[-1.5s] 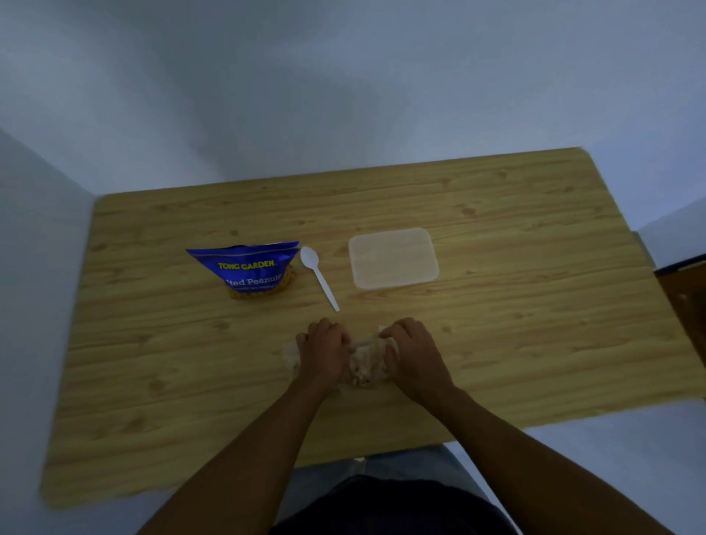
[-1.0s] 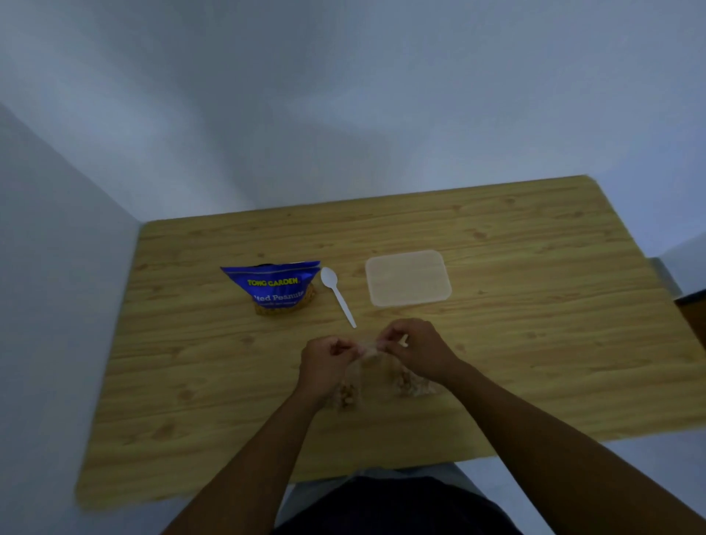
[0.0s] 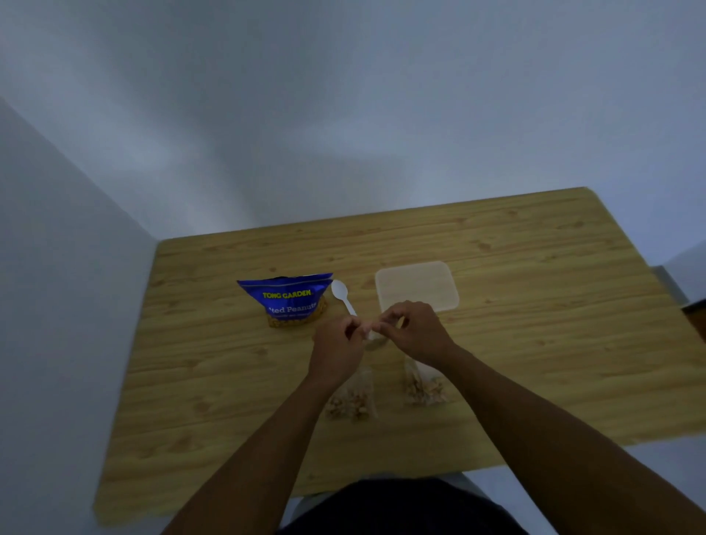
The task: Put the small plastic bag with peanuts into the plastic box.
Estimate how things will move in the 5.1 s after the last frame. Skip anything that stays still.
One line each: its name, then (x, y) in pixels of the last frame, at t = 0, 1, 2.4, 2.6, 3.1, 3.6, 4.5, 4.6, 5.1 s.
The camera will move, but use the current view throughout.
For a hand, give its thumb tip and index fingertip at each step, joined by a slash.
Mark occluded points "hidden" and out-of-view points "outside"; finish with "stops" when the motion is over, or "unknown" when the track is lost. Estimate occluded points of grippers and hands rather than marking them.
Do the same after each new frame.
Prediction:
small clear bag of peanuts: (374, 335) (398, 380) (396, 383) (396, 383) (396, 383) (396, 383) hidden hidden hidden
small clear bag of peanuts: (336, 402) (336, 402) (337, 336) (344, 326) (354, 312) (383, 326) (393, 379) (392, 381) hidden
small clear bag of peanuts: (361, 397) (361, 397) (361, 397) (361, 397) (361, 397) (361, 397) (361, 397) (364, 393) (352, 368)
left hand: (366, 326)/(369, 335) (372, 366)/(377, 363) (328, 330)/(330, 331) (335, 310)/(336, 314) (345, 300)/(348, 305) (366, 311)/(371, 318) (348, 376)/(349, 373) (349, 379)/(350, 378) (345, 363)/(347, 360)
right hand: (373, 326)/(377, 327) (406, 363)/(402, 356) (350, 329)/(352, 330) (350, 311)/(351, 312) (362, 294)/(373, 301) (393, 311)/(397, 320) (396, 372)/(390, 355) (393, 374)/(386, 361) (364, 358)/(363, 360)

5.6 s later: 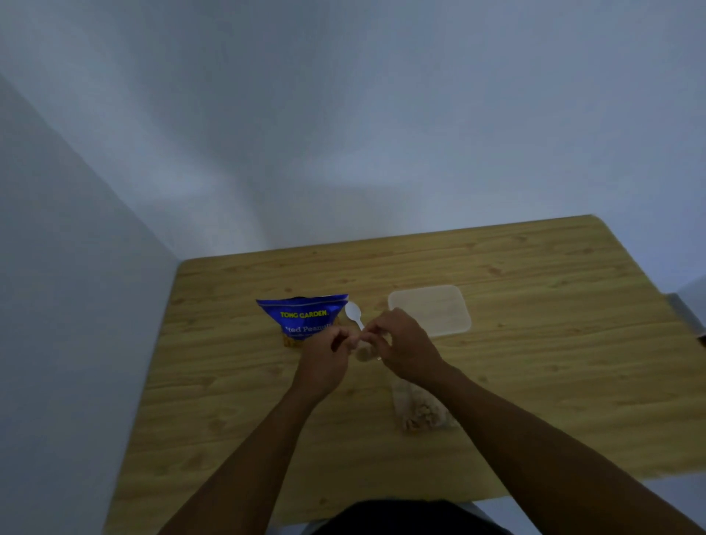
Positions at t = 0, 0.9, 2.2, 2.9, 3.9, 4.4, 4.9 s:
translucent plastic box lid: (431, 310) (431, 310) (434, 296) (501, 362) (504, 376) stops
small clear bag of peanuts: (365, 349) (385, 386) (427, 391) hidden (429, 397) (433, 399) (438, 380)
left hand: (353, 337)/(358, 343) (366, 365)/(372, 366) (393, 318)/(396, 323) (454, 379)/(463, 381) (407, 374)/(408, 363) (412, 381)/(419, 383) (417, 363)/(420, 369)
right hand: (365, 334)/(364, 338) (395, 367)/(395, 374) (462, 307)/(466, 301) (544, 365)/(541, 366) (451, 397)/(444, 380) (453, 394)/(452, 388) (455, 361)/(453, 365)

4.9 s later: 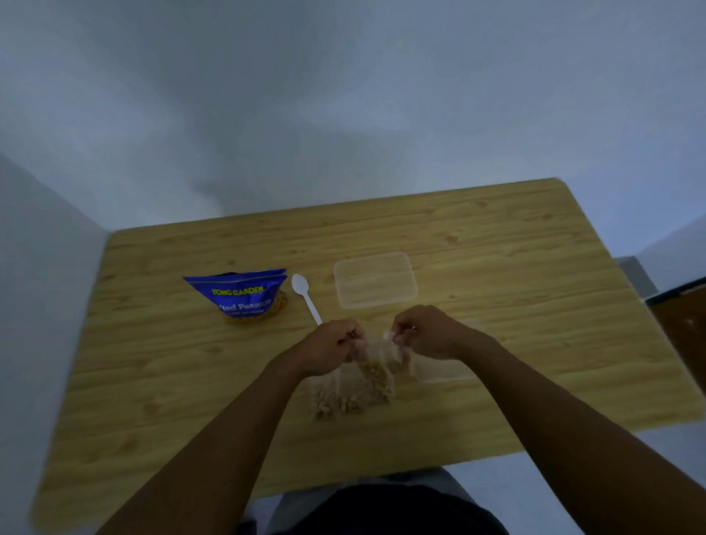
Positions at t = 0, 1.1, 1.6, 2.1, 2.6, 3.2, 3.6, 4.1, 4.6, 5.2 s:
small clear bag of peanuts: (376, 359) (373, 281) (367, 282) (367, 282) (367, 282) (367, 282) hidden hidden hidden hidden
bunch of small peanut bags: (349, 393) (349, 393) (349, 393) (352, 388) (358, 388) (356, 353) (362, 292) (369, 280) (373, 286) (372, 276)
left hand: (357, 340)/(360, 347) (352, 274)/(359, 271) (343, 288)/(343, 288) (330, 371)/(332, 359) (336, 372)/(336, 367) (330, 342)/(342, 339) (338, 280)/(346, 286) (354, 255)/(360, 259) (355, 263)/(364, 271) (356, 279)/(360, 272)
right hand: (398, 337)/(396, 341) (384, 273)/(382, 262) (375, 293)/(369, 285) (384, 378)/(383, 361) (379, 367)/(381, 360) (380, 343)/(377, 346) (400, 277)/(399, 282) (394, 272)/(384, 271) (394, 272)/(386, 274) (389, 288)/(381, 273)

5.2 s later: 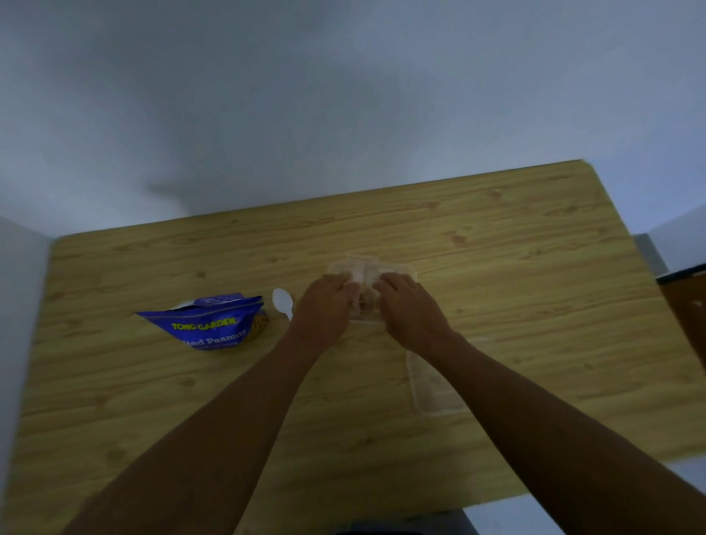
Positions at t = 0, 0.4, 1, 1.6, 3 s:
translucent plastic box lid: (443, 386) (443, 386) (443, 386) (437, 395) (369, 299)
left hand: (348, 298)/(352, 287) (356, 308)/(354, 300) (386, 360)/(390, 352) (395, 396)/(379, 369) (313, 292)/(321, 282)
right hand: (387, 307)/(377, 289) (384, 313)/(375, 299) (478, 363)/(495, 333) (479, 379)/(486, 369) (416, 291)/(419, 281)

